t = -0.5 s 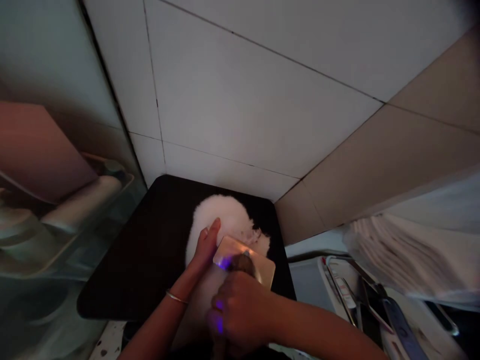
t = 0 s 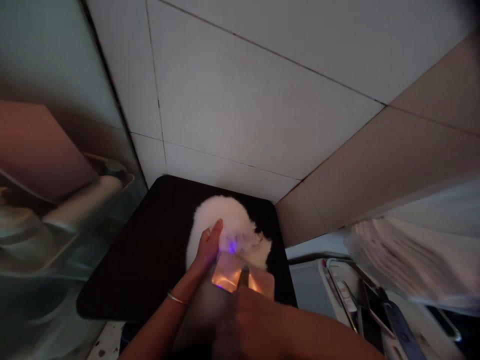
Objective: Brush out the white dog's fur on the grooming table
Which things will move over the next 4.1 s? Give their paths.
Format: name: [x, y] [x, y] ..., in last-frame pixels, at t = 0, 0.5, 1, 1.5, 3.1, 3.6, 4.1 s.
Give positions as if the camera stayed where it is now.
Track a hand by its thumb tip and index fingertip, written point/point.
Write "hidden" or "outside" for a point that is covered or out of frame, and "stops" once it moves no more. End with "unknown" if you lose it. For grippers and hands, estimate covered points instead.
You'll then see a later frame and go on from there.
metal slicker brush: [243, 278] [244, 278] [246, 293] [241, 294] [287, 300] [274, 272] [264, 250]
fluffy white dog: [221, 242] [221, 241] [222, 242] [222, 242] [246, 204] [224, 242] [206, 243]
left hand: [223, 220]/[225, 236] [224, 220]/[223, 238] [220, 218]/[224, 233] [221, 219]/[223, 235] [237, 197]/[228, 213] [234, 251]/[225, 267] [243, 249]/[243, 268]
right hand: [224, 358]/[234, 352] [232, 359]/[243, 356] outside outside/[221, 352] [282, 286]/[281, 293] [264, 240]/[261, 232] [250, 211]/[248, 213]

